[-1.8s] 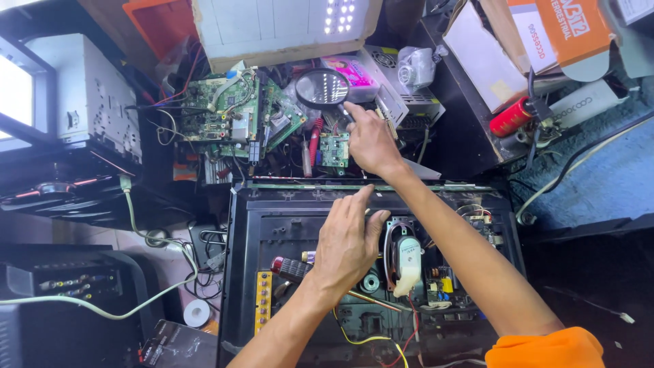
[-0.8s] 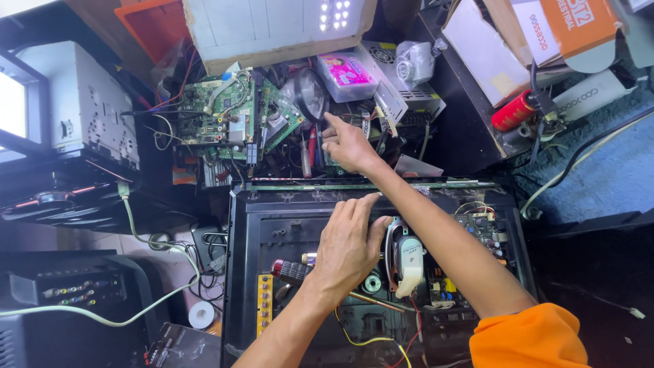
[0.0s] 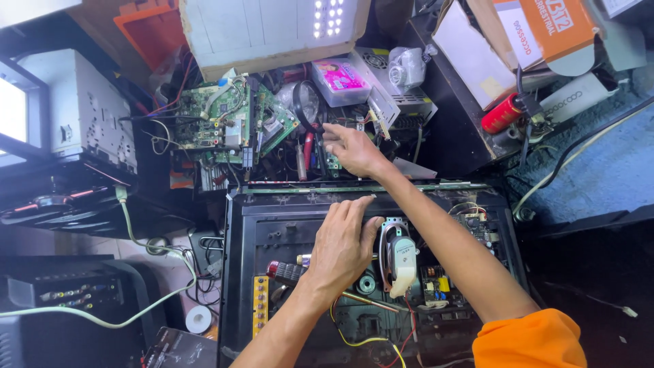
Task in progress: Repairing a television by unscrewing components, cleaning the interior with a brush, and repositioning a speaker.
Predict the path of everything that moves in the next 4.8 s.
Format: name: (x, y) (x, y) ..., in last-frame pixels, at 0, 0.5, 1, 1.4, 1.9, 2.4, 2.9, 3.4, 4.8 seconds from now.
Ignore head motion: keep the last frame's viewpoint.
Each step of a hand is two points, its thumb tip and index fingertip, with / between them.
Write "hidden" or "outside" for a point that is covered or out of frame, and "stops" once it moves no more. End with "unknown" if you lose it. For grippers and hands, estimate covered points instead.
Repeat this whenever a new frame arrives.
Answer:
oval TV speaker: (398, 257) (398, 257) (398, 257) (394, 257) (419, 261) (431, 268) (424, 266) (423, 260) (421, 255)
wooden-handled paintbrush: hidden hidden hidden (364, 230) (355, 224) (356, 219) (355, 219) (351, 219) (341, 202)
left hand: (381, 219)/(373, 197) (379, 220)/(374, 201) (381, 219)/(374, 220) (358, 207)/(358, 206) (353, 232)/(340, 228) (354, 228)/(342, 224) (351, 230)/(340, 227) (349, 232)/(336, 226) (350, 199)/(347, 192)
right hand: (333, 149)/(323, 127) (341, 142)/(334, 130) (418, 231)/(405, 204) (382, 257)/(381, 218) (425, 243)/(412, 226) (444, 302)/(411, 223) (446, 295)/(409, 232) (447, 289)/(411, 216) (444, 254)/(413, 213)

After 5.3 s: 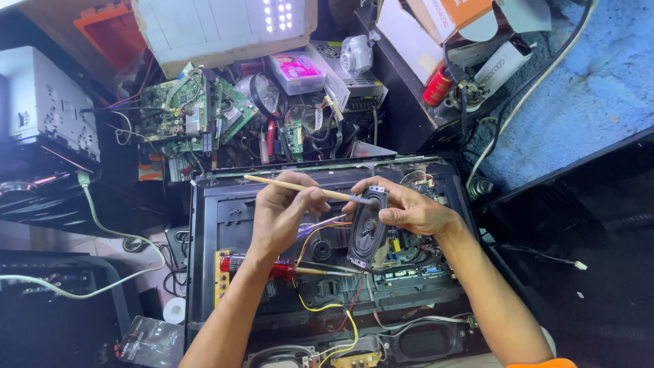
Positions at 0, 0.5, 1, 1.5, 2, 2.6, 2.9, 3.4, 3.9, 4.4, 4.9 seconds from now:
wooden-handled paintbrush: (311, 190) (316, 194) (310, 195) (316, 198) (311, 198) (314, 197) (312, 199) (315, 201) (307, 196) (313, 202) (320, 207)
left hand: (321, 188)/(320, 191) (322, 190)/(325, 195) (317, 186)/(320, 196) (322, 188)/(326, 198) (320, 191)/(323, 200) (321, 189)/(322, 198) (321, 189)/(324, 200) (327, 192)/(328, 206) (318, 185)/(322, 201) (322, 189)/(324, 204) (331, 197)/(331, 212)

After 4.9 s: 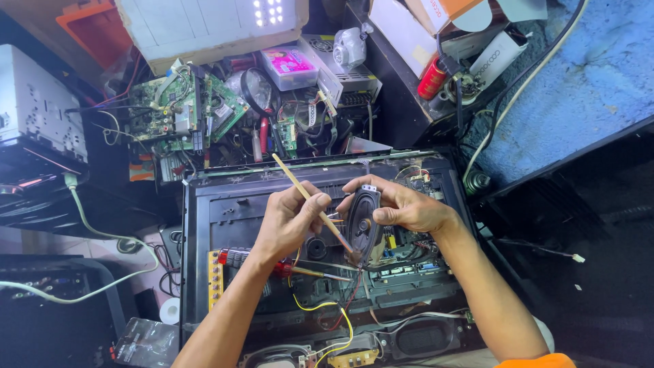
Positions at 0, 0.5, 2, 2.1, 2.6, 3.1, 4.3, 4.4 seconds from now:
wooden-handled paintbrush: (315, 206) (312, 202) (299, 200) (302, 203) (315, 209) stops
left hand: (325, 196)/(326, 211) (323, 194)/(325, 207) (311, 188)/(315, 203) (312, 191)/(315, 209) (335, 211)/(325, 216) stops

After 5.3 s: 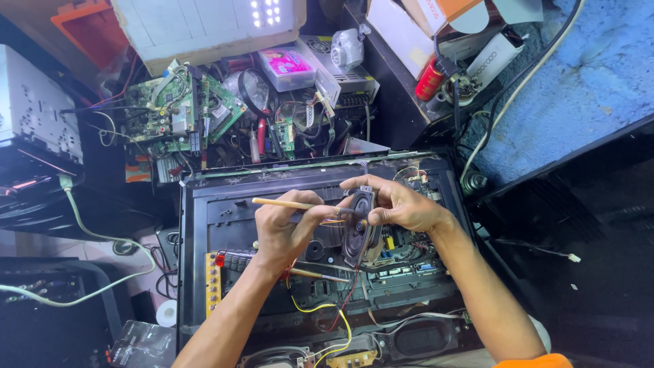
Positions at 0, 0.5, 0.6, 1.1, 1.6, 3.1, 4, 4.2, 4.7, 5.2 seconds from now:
wooden-handled paintbrush: (307, 206) (295, 196) (295, 193) (313, 200) (303, 203) (311, 197) (315, 201) (321, 205) (308, 199) (312, 203)
left hand: (331, 207)/(323, 208) (310, 190)/(314, 196) (305, 185)/(310, 189) (318, 189)/(325, 201) (314, 190)/(318, 211) (324, 197)/(327, 208) (326, 196)/(328, 208) (329, 199)/(331, 212) (319, 193)/(322, 207) (334, 205)/(323, 210)

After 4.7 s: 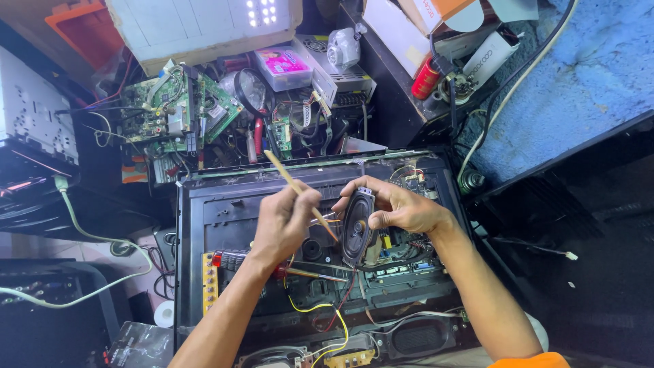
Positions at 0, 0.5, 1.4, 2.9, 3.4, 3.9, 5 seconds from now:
oval TV speaker: (357, 227) (358, 224) (355, 225) (393, 244) (400, 243) (390, 230) (337, 200)
left hand: (316, 193)/(318, 207) (330, 205)/(319, 210) (320, 200)/(315, 210) (318, 195)/(313, 206) (330, 201)/(322, 209) (333, 203)/(322, 213) (350, 228)/(332, 184)
right hand: (367, 224)/(343, 192) (365, 221)/(347, 192) (364, 221)/(343, 186) (422, 247)/(369, 211) (435, 247)/(376, 209) (421, 228)/(371, 192) (343, 213)/(342, 166)

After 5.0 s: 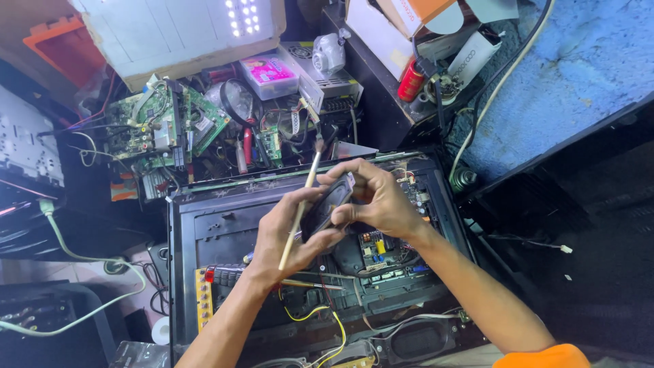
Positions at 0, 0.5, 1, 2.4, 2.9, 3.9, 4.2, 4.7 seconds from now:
oval TV speaker: (327, 206) (317, 201) (316, 195) (318, 198) stops
wooden-handled paintbrush: (302, 202) (288, 199) stops
left hand: (340, 233)/(321, 190) (320, 215)/(304, 183) stops
right hand: (333, 219)/(330, 172) (423, 142)/(414, 142) (413, 154)/(408, 165) (409, 161)/(399, 167) (407, 169)/(399, 169) (409, 171)/(407, 171) (413, 168)/(409, 173) (413, 165)/(411, 171)

